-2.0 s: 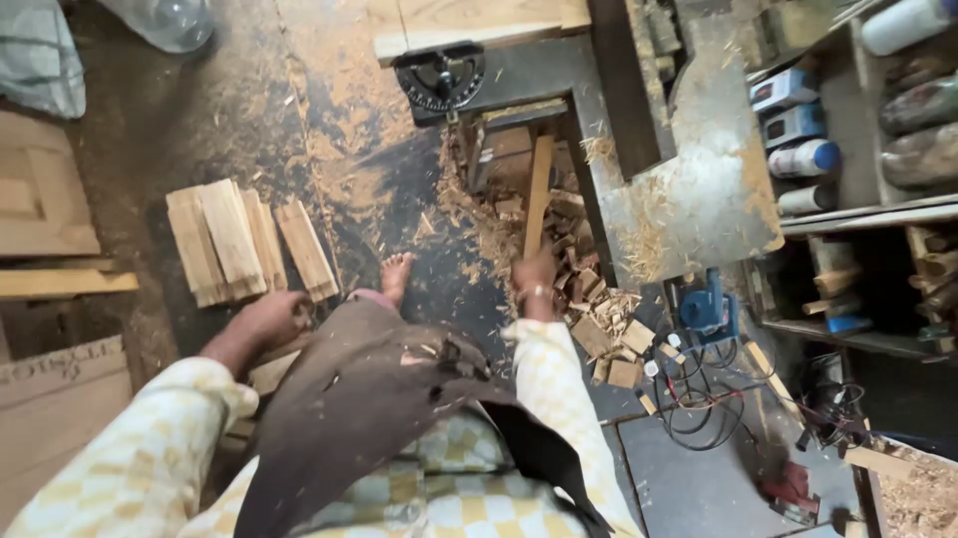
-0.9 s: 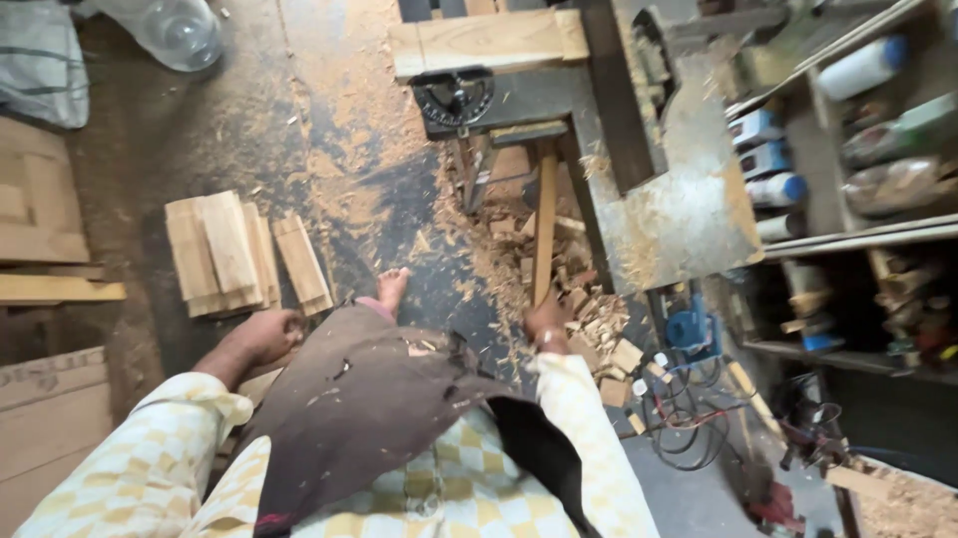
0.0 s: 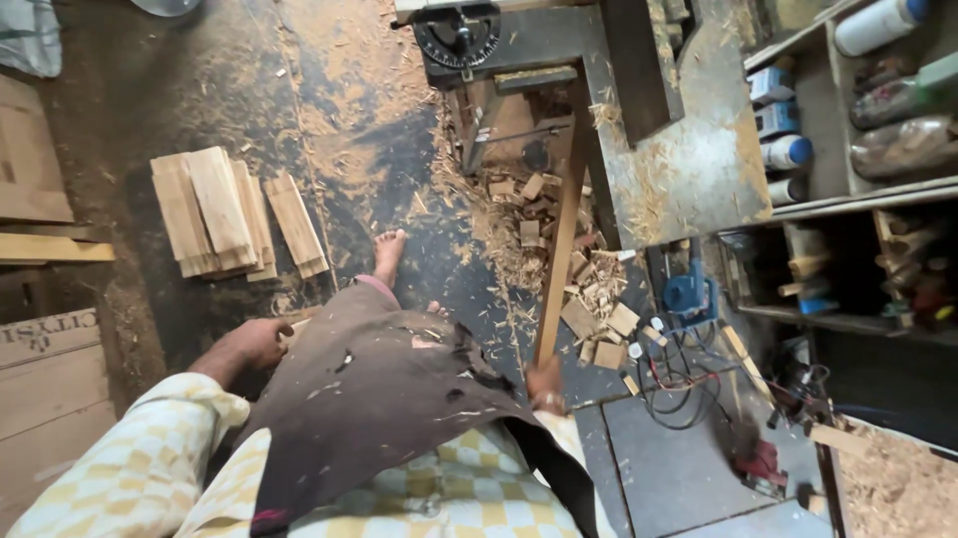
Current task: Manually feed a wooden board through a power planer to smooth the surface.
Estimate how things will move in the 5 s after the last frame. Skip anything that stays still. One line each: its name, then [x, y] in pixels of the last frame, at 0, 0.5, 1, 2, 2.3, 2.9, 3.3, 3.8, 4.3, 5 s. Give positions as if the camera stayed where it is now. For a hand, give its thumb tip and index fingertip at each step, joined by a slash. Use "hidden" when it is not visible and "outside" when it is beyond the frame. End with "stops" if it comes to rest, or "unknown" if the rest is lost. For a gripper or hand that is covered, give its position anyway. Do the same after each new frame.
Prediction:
T-shaped wooden rake: [564, 247] [519, 307] [373, 217] outside outside outside outside hidden hidden hidden
wooden board with tenon ends: [486, 3] [486, 3] [486, 3] [486, 3] [486, 3] [486, 3] [486, 3] [486, 3] [456, 90] [451, 76]
black miter gauge: [457, 34] [457, 34] [457, 34] [457, 34] [457, 34] [457, 34] [457, 34] [457, 34] [457, 34] outside
left hand: [286, 347]/[289, 331] [309, 304]/[314, 291] [279, 284]/[281, 279] [232, 229]/[224, 237] [220, 240]/[212, 246] [136, 224]/[132, 232] [14, 156]/[16, 159] [172, 162]/[177, 152] [367, 55]/outside [374, 4]/outside
right hand: [526, 366]/[544, 364] [506, 391]/[521, 389] [441, 275]/[450, 271] outside outside outside [196, 21]/[207, 35] [238, 139]/[242, 133] [384, 124]/[393, 118] outside

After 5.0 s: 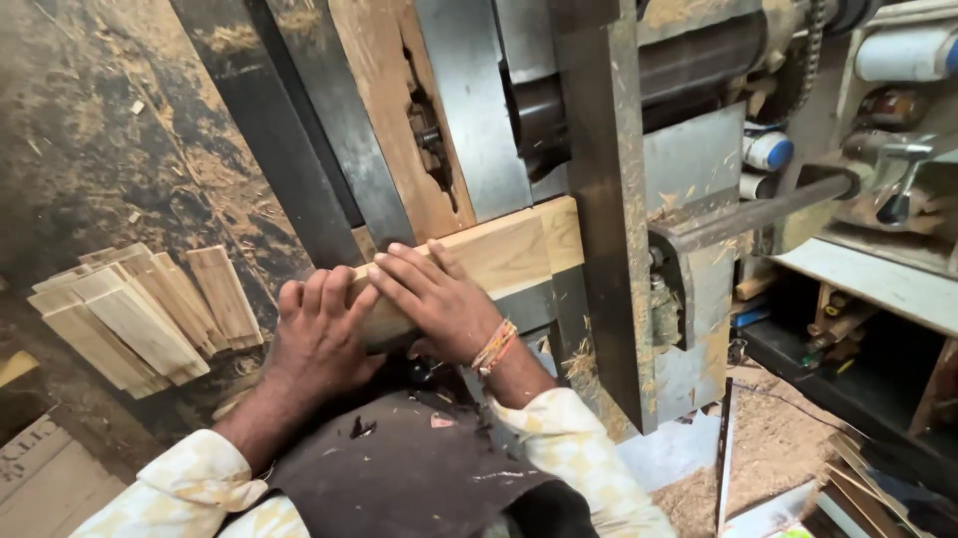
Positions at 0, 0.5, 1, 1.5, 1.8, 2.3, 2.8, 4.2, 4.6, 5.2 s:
wooden board with tenon ends: [449, 269] [432, 211] [426, 202] [425, 200] [441, 275] [445, 283] [437, 218] [423, 174] [421, 166] [417, 153]
black miter gauge: [412, 359] [401, 297] [396, 283] [393, 286] [414, 356] [422, 366] [407, 301] [398, 266] [396, 260] [394, 249]
left hand: [379, 355]/[375, 283] [364, 285]/[347, 210] [356, 273]/[345, 198] [357, 273]/[344, 193] [391, 320]/[375, 279] [408, 340]/[369, 280] [372, 284]/[352, 195] [360, 250]/[333, 146] [357, 242]/[331, 136] [352, 232]/[327, 126]
right hand: [413, 347]/[375, 267] [409, 288]/[350, 196] [400, 279]/[340, 180] [399, 282]/[339, 181] [413, 328]/[381, 272] [413, 331]/[383, 276] [407, 291]/[365, 194] [402, 257]/[347, 142] [402, 253]/[345, 131] [398, 242]/[339, 120]

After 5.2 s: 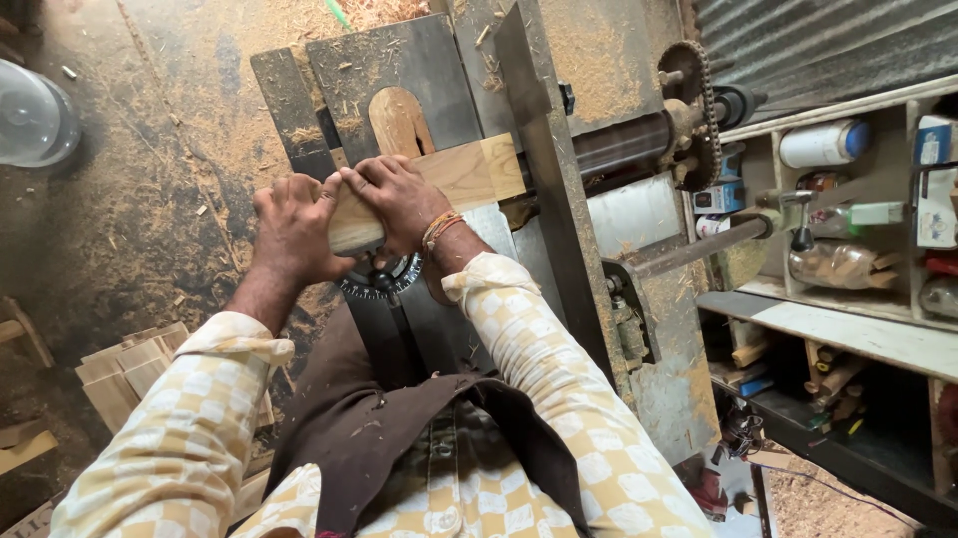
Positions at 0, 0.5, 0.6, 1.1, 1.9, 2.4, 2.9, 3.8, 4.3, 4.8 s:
wooden board with tenon ends: [398, 194] [397, 179] [397, 172] [415, 231] [410, 221] [416, 208] [411, 195] [422, 332] [359, 304] [350, 331]
black miter gauge: [379, 271] [377, 253] [379, 246] [393, 329] [384, 335] [386, 323] [379, 296] [401, 399] stops
left hand: [347, 261]/[333, 177] [345, 248]/[331, 158] [350, 249]/[335, 160] [361, 301]/[357, 220] [362, 285]/[357, 218] [355, 279]/[355, 204] [350, 270]/[345, 188] [352, 353]/[342, 322] [328, 359]/[283, 285] [350, 382]/[322, 305]
right hand: [383, 266]/[340, 167] [380, 250]/[339, 152] [378, 251]/[342, 154] [393, 274]/[364, 204] [391, 238]/[365, 181] [389, 227]/[363, 166] [374, 244]/[354, 159] [400, 385]/[386, 323] [421, 361]/[427, 337] [464, 334]/[510, 300]

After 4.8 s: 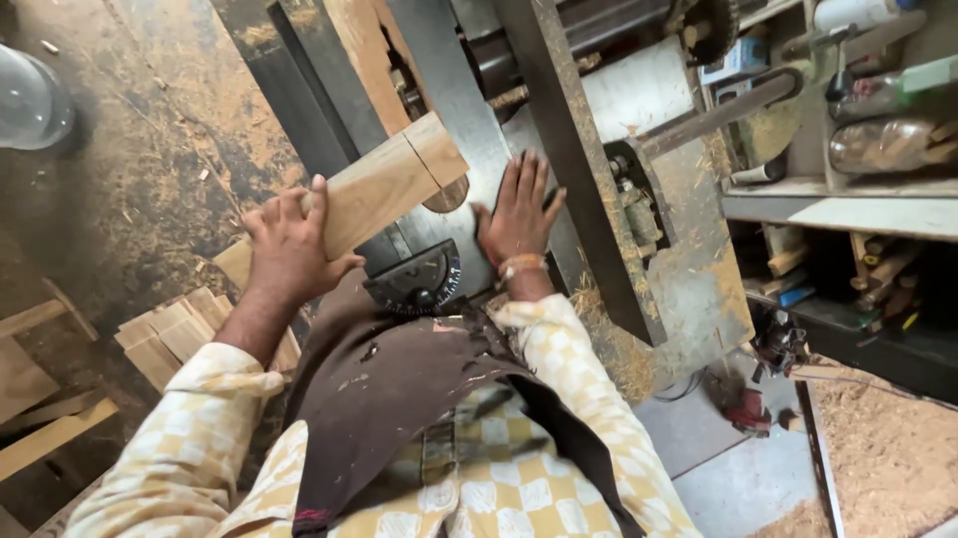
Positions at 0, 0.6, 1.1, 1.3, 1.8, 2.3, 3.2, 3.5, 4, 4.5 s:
wooden board with tenon ends: [347, 206] [372, 225] [400, 209] [387, 173] [372, 120] [363, 85] [382, 112] [388, 96] [383, 73] [379, 71]
black miter gauge: [416, 281] [416, 281] [412, 288] [394, 250] [378, 208] [370, 175] [386, 203] [382, 195] [375, 174] [374, 171]
left hand: [356, 261]/[312, 178] [375, 307]/[331, 222] [381, 285]/[361, 193] [371, 251]/[344, 152] [346, 204]/[328, 93] [330, 170]/[317, 57] [344, 200]/[323, 102] [341, 188]/[327, 88] [334, 166]/[315, 62] [332, 164]/[312, 61]
right hand: [471, 207]/[518, 164] [574, 377]/[611, 359] [407, 266]/[370, 186] [397, 240]/[351, 152] [382, 196]/[334, 92] [375, 160]/[323, 53] [391, 178]/[347, 82] [382, 168]/[337, 64] [377, 151]/[326, 41] [373, 143]/[321, 32]

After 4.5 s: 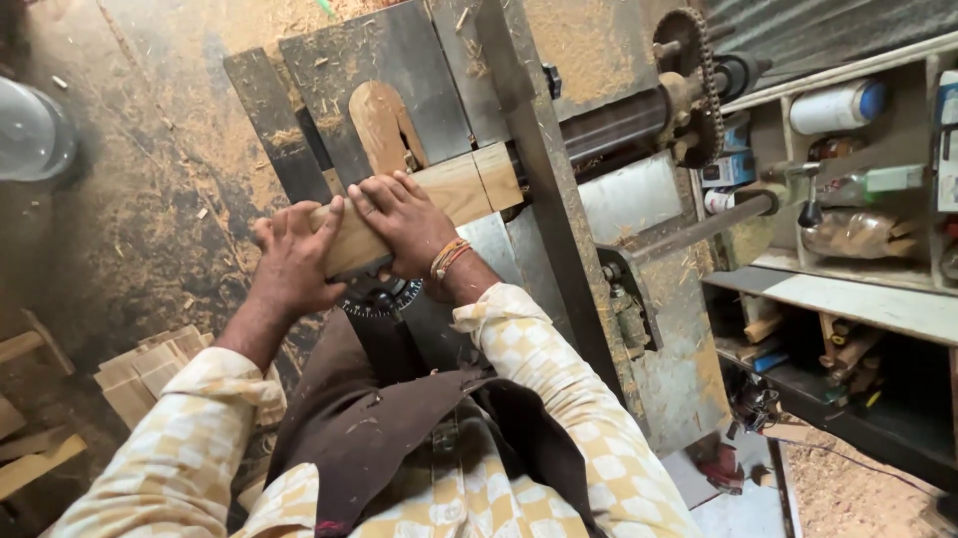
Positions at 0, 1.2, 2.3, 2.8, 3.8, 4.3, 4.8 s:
wooden board with tenon ends: [397, 214] [411, 267] [406, 242] [411, 227] [407, 209] [431, 288] [444, 347]
black miter gauge: [380, 288] [399, 342] [392, 326] [390, 317] [376, 297] [402, 363] [406, 402]
left hand: [344, 289]/[337, 204] [369, 341]/[361, 259] [364, 316]/[369, 245] [356, 308]/[365, 227] [346, 290]/[342, 202] [379, 359]/[367, 282] [369, 395]/[368, 367]
right hand: [385, 275]/[350, 188] [401, 319]/[370, 244] [400, 262]/[369, 203] [400, 256]/[366, 191] [375, 268]/[350, 183] [403, 353]/[383, 277] [419, 392]/[414, 373]

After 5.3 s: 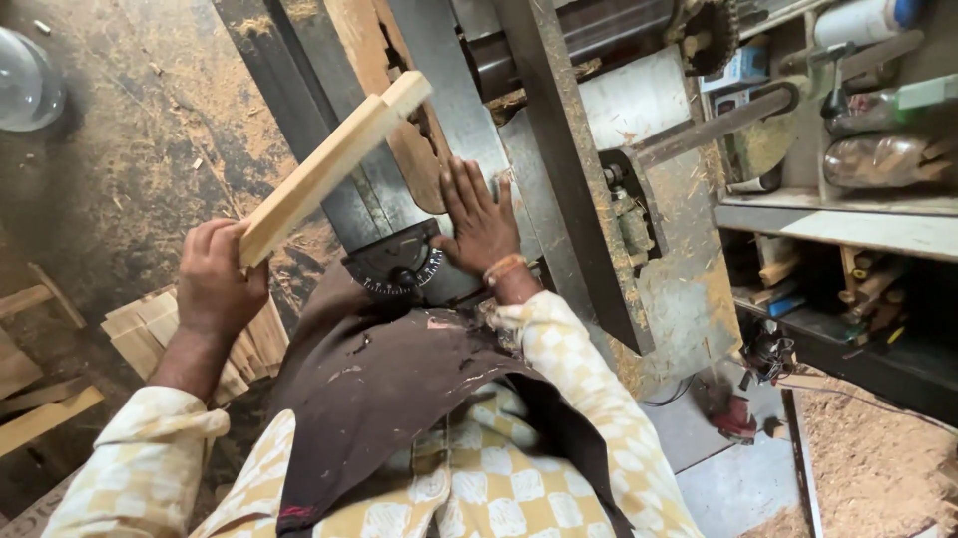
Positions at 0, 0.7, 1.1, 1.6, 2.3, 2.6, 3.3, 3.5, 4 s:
wooden board with tenon ends: [329, 164] [359, 191] [390, 195] [376, 138] [399, 212] [391, 212] [385, 115] [384, 103] [378, 85]
black miter gauge: [395, 263] [395, 263] [378, 277] [367, 221] [375, 296] [375, 296] [361, 201] [360, 193] [355, 174]
left hand: [262, 254]/[246, 226] [333, 282]/[295, 190] [348, 271]/[330, 179] [329, 223]/[317, 120] [359, 268]/[363, 243] [359, 262]/[353, 231] [337, 205]/[327, 102] [335, 200]/[324, 98] [324, 179]/[313, 75]
right hand: [424, 238]/[448, 172] [547, 352]/[562, 349] [400, 277]/[367, 182] [393, 200]/[349, 109] [398, 247]/[383, 216] [399, 243]/[378, 205] [374, 183]/[334, 91] [375, 170]/[330, 81] [368, 157]/[321, 64]

